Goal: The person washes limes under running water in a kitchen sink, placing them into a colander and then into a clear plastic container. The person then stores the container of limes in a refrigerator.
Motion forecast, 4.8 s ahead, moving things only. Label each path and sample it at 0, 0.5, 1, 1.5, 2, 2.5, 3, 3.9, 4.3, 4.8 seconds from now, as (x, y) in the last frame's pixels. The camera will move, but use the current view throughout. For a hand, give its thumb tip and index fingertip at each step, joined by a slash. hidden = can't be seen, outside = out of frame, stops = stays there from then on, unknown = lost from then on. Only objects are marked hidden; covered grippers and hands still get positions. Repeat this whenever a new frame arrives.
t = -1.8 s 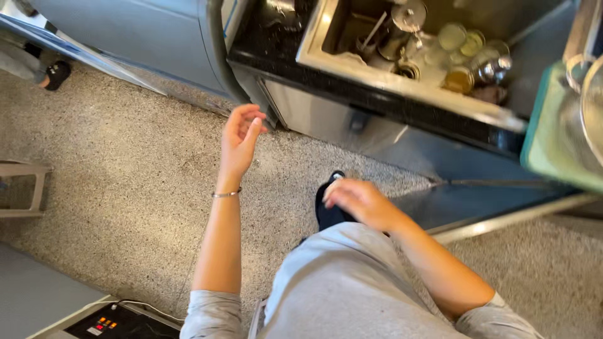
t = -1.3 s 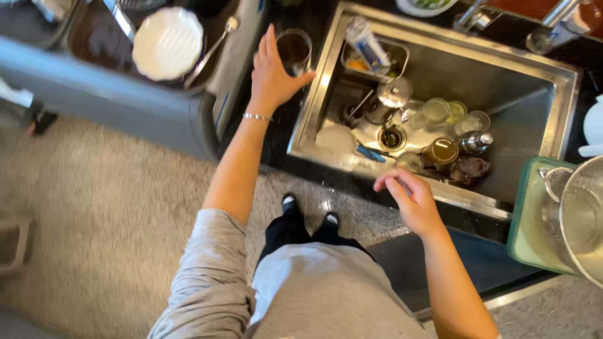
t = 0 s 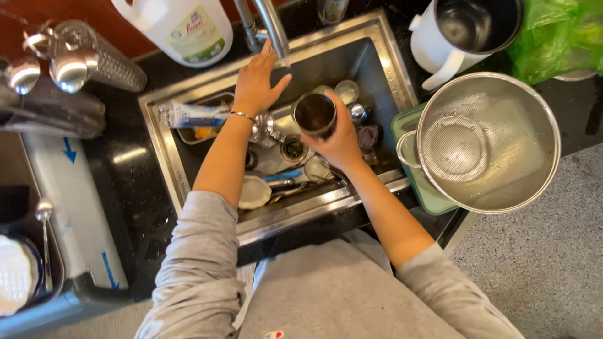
stainless steel shaker cup: (315, 115) (337, 87) (305, 58) (338, 71) (305, 90) (318, 116) (325, 113) (308, 112) (301, 123) (311, 113)
chrome faucet handle: (260, 40) (272, 55) stops
left hand: (291, 76)/(277, 51) (329, 66)/(338, 54) (293, 83)/(279, 82) (317, 70)/(312, 68) (263, 111)/(280, 109) (268, 119)/(290, 131) (289, 122)/(300, 135) (285, 96)/(288, 103) (268, 76)/(276, 75) (264, 57)/(279, 53)
right hand: (304, 136)/(330, 91) (331, 90)/(314, 63) (312, 59)/(300, 55) (330, 91)/(316, 76) (278, 129)/(286, 87) (299, 147)/(302, 113) (304, 139)/(317, 103) (311, 116)/(312, 110) (295, 128)/(304, 125) (302, 133)/(308, 125)

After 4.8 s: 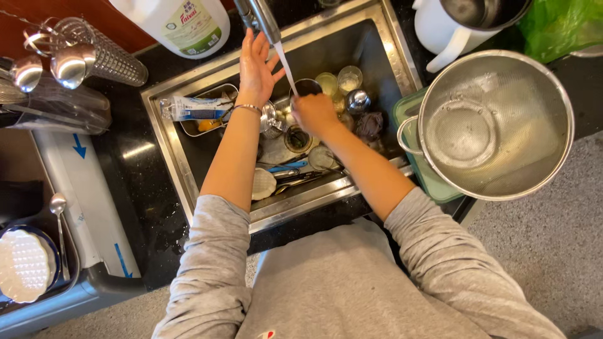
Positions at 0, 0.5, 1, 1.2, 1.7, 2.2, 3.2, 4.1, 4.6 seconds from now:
stainless steel shaker cup: (305, 96) (304, 100) (299, 120) (289, 122) (201, 178) (207, 141) (262, 157) (285, 143) (168, 216)
left hand: (247, 34)/(264, 31) (238, 25)/(266, 13) (279, 86)/(281, 74) (296, 132)/(265, 100) (177, 164)/(206, 141) (185, 165)/(206, 146) (281, 173)/(240, 134) (268, 138)/(280, 135) (195, 205)/(151, 224)
right hand: (293, 113)/(299, 104) (290, 114)/(297, 111) (318, 111)/(306, 111) (311, 110)/(304, 114) (330, 70)/(317, 73) (240, 84)/(239, 41) (328, 99)/(314, 99) (342, 163)/(348, 151) (318, 169)/(309, 158)

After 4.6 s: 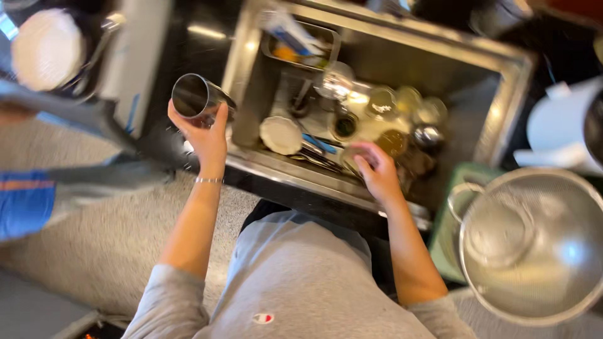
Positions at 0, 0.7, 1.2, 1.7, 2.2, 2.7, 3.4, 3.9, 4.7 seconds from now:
stainless steel shaker cup: (201, 100) (225, 116) hidden hidden hidden hidden hidden hidden hidden
zigzag-patterned tote bag with red handles: hidden hidden hidden hidden (7, 236) (7, 236) (33, 265) (33, 250) (49, 250)
left hand: (227, 108)/(178, 95) (238, 219)/(227, 207) outside/(168, 333) outside (49, 334)/(58, 328) outside outside outside outside
right hand: (355, 158)/(354, 143) (327, 192)/(321, 181) (191, 329)/(190, 321) (86, 318)/(89, 314) (20, 289)/(21, 288) outside outside outside outside

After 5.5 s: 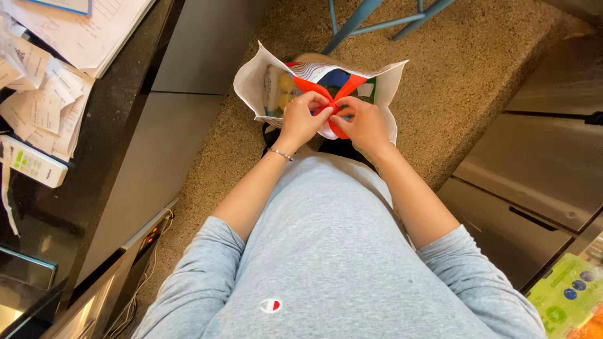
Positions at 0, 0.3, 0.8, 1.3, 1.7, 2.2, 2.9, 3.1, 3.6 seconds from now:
zigzag-patterned tote bag with red handles: (322, 96) (331, 90) (324, 85) (328, 84) (325, 80) (320, 90) (312, 84) (308, 81) (329, 96)
left hand: (329, 111)/(324, 107) (337, 105)/(331, 101) (328, 102)/(325, 96) (332, 105)/(327, 104) (333, 95)/(331, 100) (329, 105)/(325, 112) (322, 101)/(320, 102) (321, 103)/(317, 108) (330, 124)/(324, 122)
right hand: (333, 119)/(337, 104) (341, 113)/(344, 105) (338, 108)/(337, 96) (340, 110)/(340, 102) (343, 101)/(347, 94) (334, 110)/(337, 106) (333, 107)/(329, 100) (331, 112)/(328, 106) (340, 130)/(337, 124)

